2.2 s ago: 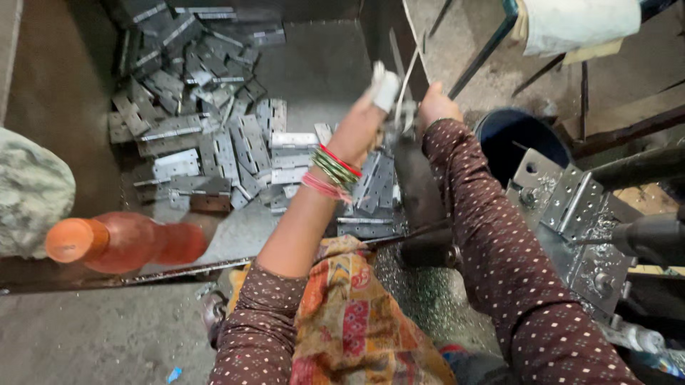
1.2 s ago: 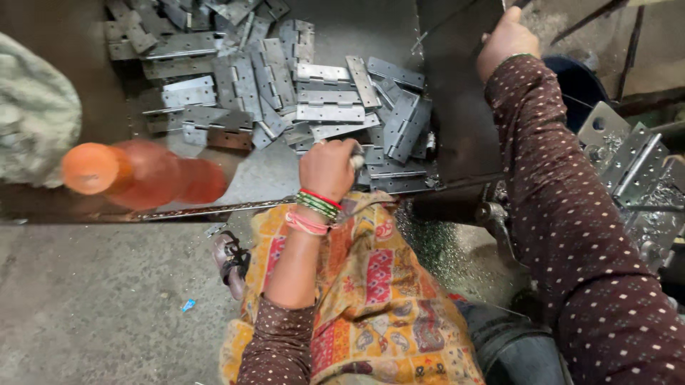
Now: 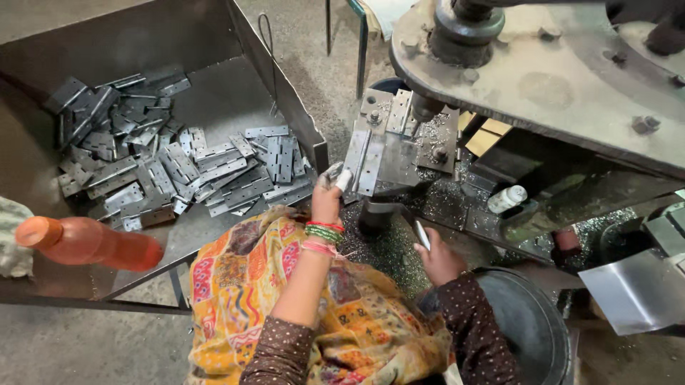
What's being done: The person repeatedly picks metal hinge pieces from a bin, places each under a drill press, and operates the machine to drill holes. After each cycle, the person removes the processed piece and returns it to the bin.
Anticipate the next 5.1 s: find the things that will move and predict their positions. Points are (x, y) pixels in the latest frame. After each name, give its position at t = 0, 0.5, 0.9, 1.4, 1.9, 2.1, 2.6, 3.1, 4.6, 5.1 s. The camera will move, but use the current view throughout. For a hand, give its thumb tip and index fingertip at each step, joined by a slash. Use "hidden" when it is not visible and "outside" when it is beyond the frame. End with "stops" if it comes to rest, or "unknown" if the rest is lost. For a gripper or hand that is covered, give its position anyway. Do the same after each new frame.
steel butt hinge: (363, 160) (396, 171) (401, 152) (402, 149) (402, 138) (402, 137) (407, 122) (407, 116) (407, 169) (408, 153)
metal drill press lever: (417, 228) (418, 228) (416, 228) (404, 246) (407, 249) (405, 248) (404, 248) (404, 248) (419, 239) (417, 238)
left hand: (346, 175)/(344, 161) (377, 198)/(352, 169) (393, 181)/(392, 168) (391, 181)/(391, 173) (398, 164)/(396, 156) (394, 170)/(393, 162) (402, 157)/(398, 150) (399, 143)/(398, 144) (407, 196)/(400, 169) (402, 169)/(401, 160)
right hand: (417, 244)/(430, 229) (413, 250)/(433, 245) (414, 247)/(430, 242) (400, 259)/(416, 252) (402, 260)/(413, 245) (401, 260)/(414, 254) (399, 261)/(414, 247) (402, 262)/(419, 249) (413, 259)/(429, 250) (416, 259)/(431, 252)

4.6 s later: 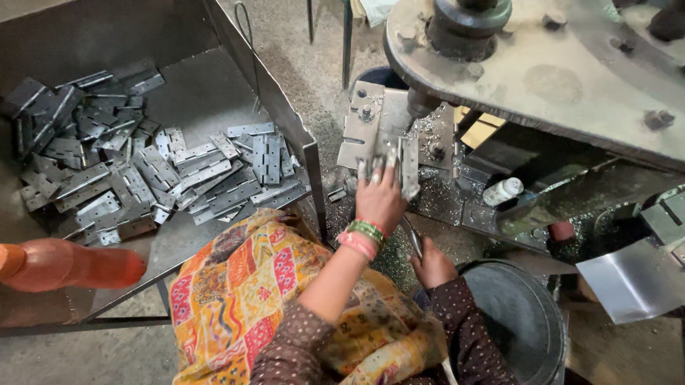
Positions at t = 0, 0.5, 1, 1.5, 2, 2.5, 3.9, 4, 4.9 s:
steel butt hinge: (400, 166) (399, 149) (396, 145) (395, 133) (399, 114) (399, 110) (396, 101) stops
steel butt hinge: hidden hidden hidden hidden hidden hidden (227, 160) (243, 156) (385, 165)
metal drill press lever: (413, 235) (411, 234) (403, 243) (399, 244) (400, 244) (402, 247) (439, 230) (438, 234) (413, 236)
left hand: (401, 194)/(393, 167) (395, 166)/(393, 157) (388, 174)/(385, 169) (389, 165)/(385, 157) (391, 156)/(392, 152) (391, 144)/(391, 142) (223, 181)/(217, 172) (240, 177)/(235, 169) (393, 249)/(393, 234)
right hand: (408, 256)/(424, 245) (411, 256)/(425, 248) (402, 258)/(416, 244) (396, 257)/(409, 252) (396, 261)/(410, 248) (400, 261)/(414, 248) (439, 259)/(457, 251) (433, 258)/(451, 250) (424, 243)/(416, 229)

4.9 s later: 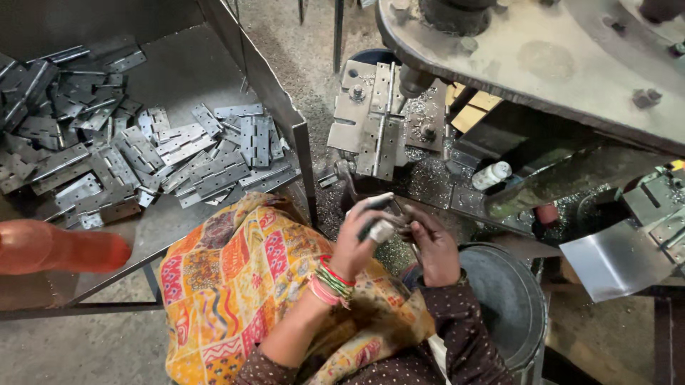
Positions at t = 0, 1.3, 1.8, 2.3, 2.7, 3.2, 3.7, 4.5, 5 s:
steel butt hinge: (379, 147) (389, 129) (385, 112) (386, 115) (386, 112) (390, 96) (390, 89) (387, 157) (357, 139)
metal drill press lever: (407, 219) (394, 226) (403, 225) (402, 217) (392, 226) (392, 227) (393, 230) (399, 219) (397, 216)
left hand: (387, 231)/(387, 217) (384, 157)/(381, 151) (386, 140)/(384, 137) (384, 144)/(384, 141) (382, 145)/(380, 143) (389, 130)/(387, 123) (384, 118)/(385, 117) (379, 180)/(380, 164) (381, 143)/(380, 119)
right hand: (417, 225)/(409, 212) (391, 242)/(403, 234) (398, 242)/(409, 244) (397, 239)/(412, 241) (389, 242)/(400, 235) (387, 242)/(399, 233) (388, 246)/(398, 243) (393, 237)/(410, 235) (391, 237)/(410, 239)

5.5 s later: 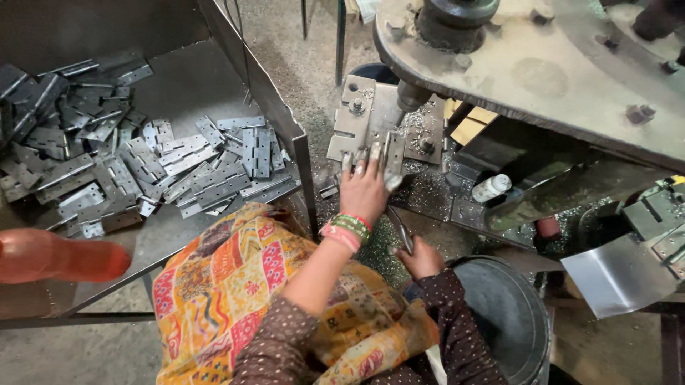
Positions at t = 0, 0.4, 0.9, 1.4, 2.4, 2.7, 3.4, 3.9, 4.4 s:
steel butt hinge: (385, 156) (389, 142) (387, 128) (389, 122) (389, 102) stops
steel butt hinge: hidden hidden hidden hidden hidden hidden (224, 179) (240, 165) (237, 181)
metal drill press lever: (401, 230) (394, 239) (402, 235) (403, 236) (394, 241) (422, 230) (438, 227) (445, 229) (423, 237)
left hand: (382, 182)/(379, 163) (383, 162)/(380, 153) (384, 149)/(381, 142) (382, 154)/(384, 147) (378, 156)/(381, 152) (287, 175)/(278, 156) (243, 187)/(236, 169) (246, 181)/(248, 169) (231, 196)/(226, 188)
right hand: (394, 250)/(412, 249) (392, 256)/(405, 246) (395, 256)/(407, 252) (394, 256)/(410, 253) (386, 257)/(400, 249) (416, 253)/(437, 253) (435, 255)/(453, 257) (444, 257)/(459, 260) (417, 257)/(434, 257)

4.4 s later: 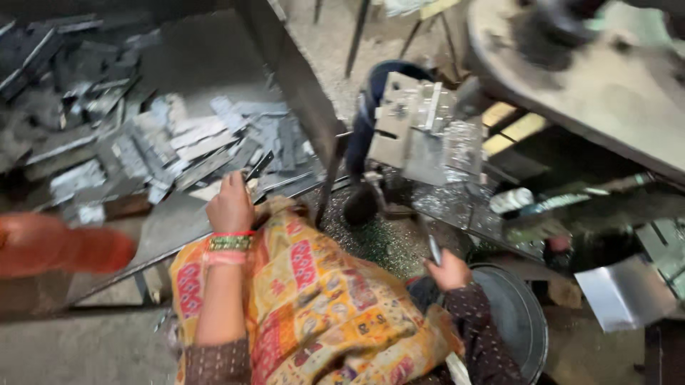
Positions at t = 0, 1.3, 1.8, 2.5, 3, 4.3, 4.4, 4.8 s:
steel butt hinge: (253, 171) (413, 149) (415, 140) (418, 124) (421, 113) (415, 145) (398, 143) (405, 154)
metal drill press lever: (430, 240) (405, 239) (409, 233) (409, 235) (409, 240) (406, 235) stops
left hand: (245, 187)/(241, 178) (406, 169)/(402, 160) (405, 168)/(402, 164) (410, 152)/(406, 153) (406, 153)/(405, 150) (419, 172)/(416, 167) (421, 159)/(421, 154) (402, 171)/(386, 147)
right hand: (423, 259)/(439, 260) (402, 258)/(412, 255) (404, 254)/(419, 255) (402, 259)/(413, 258) stops

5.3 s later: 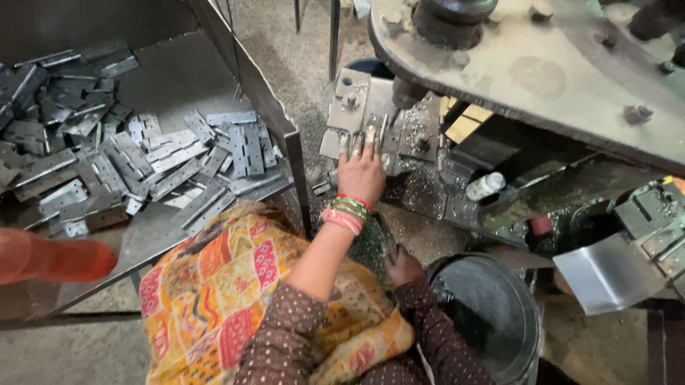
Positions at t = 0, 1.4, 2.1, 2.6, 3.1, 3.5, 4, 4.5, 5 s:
steel butt hinge: (382, 141) (380, 138) (379, 124) (385, 110) (384, 110) (384, 111) (382, 116) (382, 111) (384, 104)
metal drill press lever: (387, 237) (383, 235) (386, 236) (389, 236) (387, 234) (395, 226) (395, 223) (390, 233) (395, 232)
left hand: (377, 161)/(372, 154) (373, 163)/(369, 157) (374, 157)/(371, 153) (386, 140)/(381, 138) (381, 150)/(381, 141) (379, 151)/(377, 144) (379, 156)/(376, 154) (377, 152)/(373, 145) (378, 141)/(375, 135)

